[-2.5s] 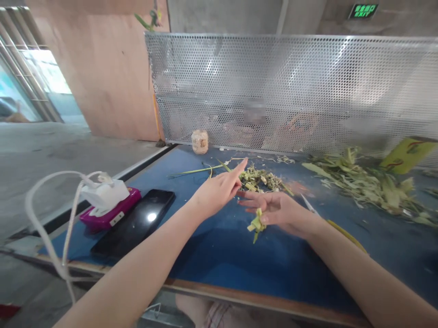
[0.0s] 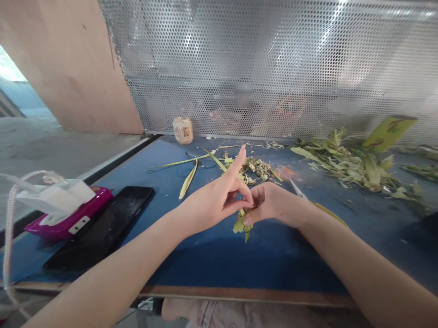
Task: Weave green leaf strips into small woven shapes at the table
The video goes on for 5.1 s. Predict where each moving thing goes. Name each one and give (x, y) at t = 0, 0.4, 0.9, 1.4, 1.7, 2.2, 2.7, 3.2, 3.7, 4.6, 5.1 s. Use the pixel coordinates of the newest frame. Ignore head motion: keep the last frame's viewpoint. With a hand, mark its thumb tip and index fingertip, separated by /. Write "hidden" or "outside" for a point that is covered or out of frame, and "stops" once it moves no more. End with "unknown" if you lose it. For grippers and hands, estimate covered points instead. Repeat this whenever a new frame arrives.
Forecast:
small woven green leaf shape: (242, 223) (237, 202) (238, 190) (240, 185) (241, 181) (245, 182) (241, 186) (243, 188) (240, 191) (237, 191) (236, 192)
left hand: (249, 205)/(245, 148) (237, 191)/(232, 140) (233, 187)/(228, 136) (232, 191)/(237, 140) (231, 185)/(231, 136) (235, 190)/(230, 137) (233, 188)/(234, 139) (240, 191)/(223, 132) (238, 185)/(219, 132) (235, 184)/(213, 132) (232, 184)/(214, 132)
right hand: (242, 225)/(243, 217) (236, 208)/(242, 200) (237, 193)/(246, 189) (241, 188)/(251, 184) (246, 183)/(257, 181) (244, 186)/(255, 187) (241, 191)/(254, 189) (244, 197)/(255, 194) (241, 195)/(254, 194) (242, 195)/(249, 197) (239, 198)/(244, 200)

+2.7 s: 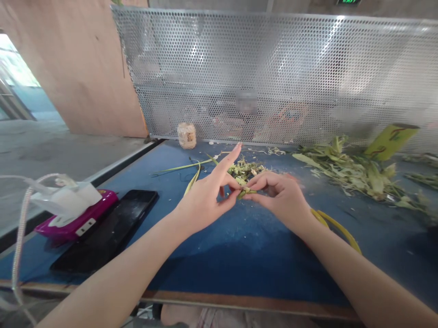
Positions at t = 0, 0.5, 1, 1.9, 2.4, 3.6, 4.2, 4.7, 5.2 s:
left hand: (236, 194)/(238, 147) (243, 197)/(227, 140) (241, 191)/(223, 140) (238, 190)/(217, 140) (235, 190)/(219, 140) (238, 201)/(248, 157) (244, 196)/(228, 150) (242, 188)/(235, 161) (253, 179)/(243, 150)
right hand: (244, 197)/(256, 196) (247, 203)/(257, 200) (244, 201)/(256, 200) (245, 201)/(251, 203) (242, 204)/(247, 207) (243, 202)/(248, 206) (239, 200)/(246, 203) (235, 199)/(248, 200) (240, 191)/(249, 191)

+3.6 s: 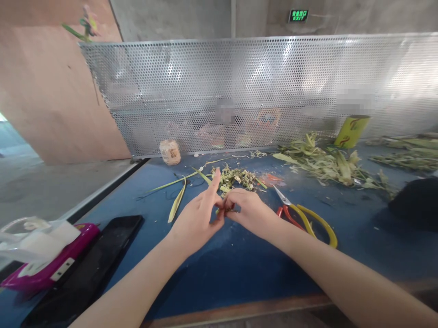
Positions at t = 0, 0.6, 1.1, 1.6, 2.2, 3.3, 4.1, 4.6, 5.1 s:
small woven green leaf shape: (224, 210) (228, 206) (225, 203) (229, 199) (224, 207) (218, 241) (224, 228) (227, 247) (227, 240)
left hand: (220, 212)/(220, 170) (224, 206)/(204, 165) (221, 199)/(212, 174) (228, 189)/(217, 163) (222, 193)/(190, 157) (236, 214)/(218, 159) (224, 203)/(221, 164) (230, 218)/(216, 158) (225, 222)/(231, 200)
right hand: (227, 211)/(230, 215) (223, 210)/(229, 212) (218, 210)/(230, 209) (220, 202)/(230, 200) (221, 204)/(229, 200) (219, 242)/(227, 232) (226, 226)/(235, 218) (232, 242)/(232, 231) (233, 241)/(235, 228)

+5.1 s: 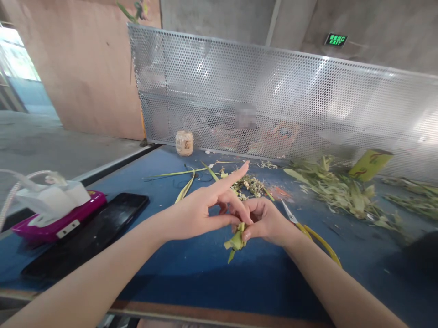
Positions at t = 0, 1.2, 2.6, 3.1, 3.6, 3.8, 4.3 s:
small woven green leaf shape: (237, 240) (240, 208) (240, 202) (240, 214) (241, 219) (240, 213) (239, 196)
left hand: (239, 221)/(250, 201) (226, 200)/(237, 158) (227, 198)/(229, 152) (237, 208)/(234, 156) (236, 207)/(244, 174) (236, 206)/(237, 165) (228, 188)/(215, 152)
right hand: (242, 243)/(244, 230) (244, 209)/(253, 206) (242, 204)/(251, 201) (243, 211)/(251, 207) (244, 217)/(251, 211) (238, 207)/(247, 205) (245, 195)/(254, 196)

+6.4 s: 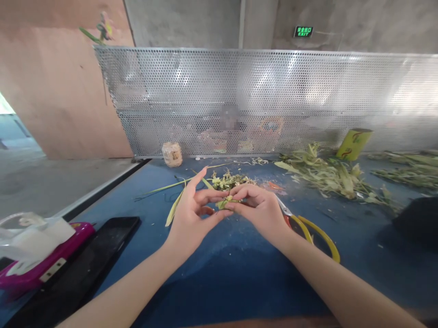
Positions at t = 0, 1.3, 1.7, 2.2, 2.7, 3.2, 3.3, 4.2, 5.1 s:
small woven green leaf shape: (224, 203) (217, 195) (216, 197) (221, 201) (231, 219) stops
left hand: (230, 209)/(206, 170) (219, 198)/(202, 174) (219, 201)/(203, 177) (222, 203)/(209, 179) (231, 221)/(214, 181) (220, 200)/(210, 181) (220, 199)/(211, 182) (218, 201)/(209, 186) (221, 205)/(213, 181)
right hand: (228, 206)/(236, 207) (244, 185)/(238, 185) (276, 164)/(284, 154) (228, 199)/(223, 192) (233, 197)/(231, 201) (230, 200)/(227, 198) (226, 203)/(226, 197) (228, 207)/(223, 191) (225, 211)/(221, 193)

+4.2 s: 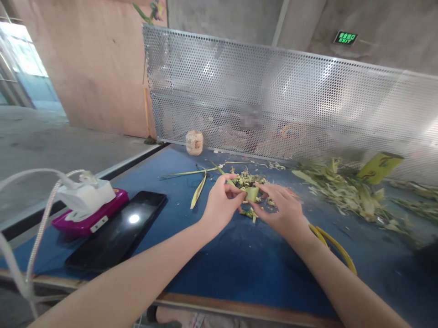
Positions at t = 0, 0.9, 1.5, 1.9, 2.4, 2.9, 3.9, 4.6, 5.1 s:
left hand: (247, 194)/(239, 179) (251, 198)/(243, 175) (246, 202)/(247, 171) (246, 204)/(246, 176) (245, 203)/(246, 172) (243, 203)/(253, 178) (254, 210)/(276, 203) (251, 206)/(277, 189) (241, 206)/(262, 187)
right hand: (256, 201)/(254, 186) (252, 204)/(250, 187) (253, 203)/(251, 202) (256, 205)/(247, 201) (255, 204)/(250, 203) (254, 204)/(247, 203) (257, 213)/(257, 214) (256, 206)/(255, 205) (254, 210)/(251, 209)

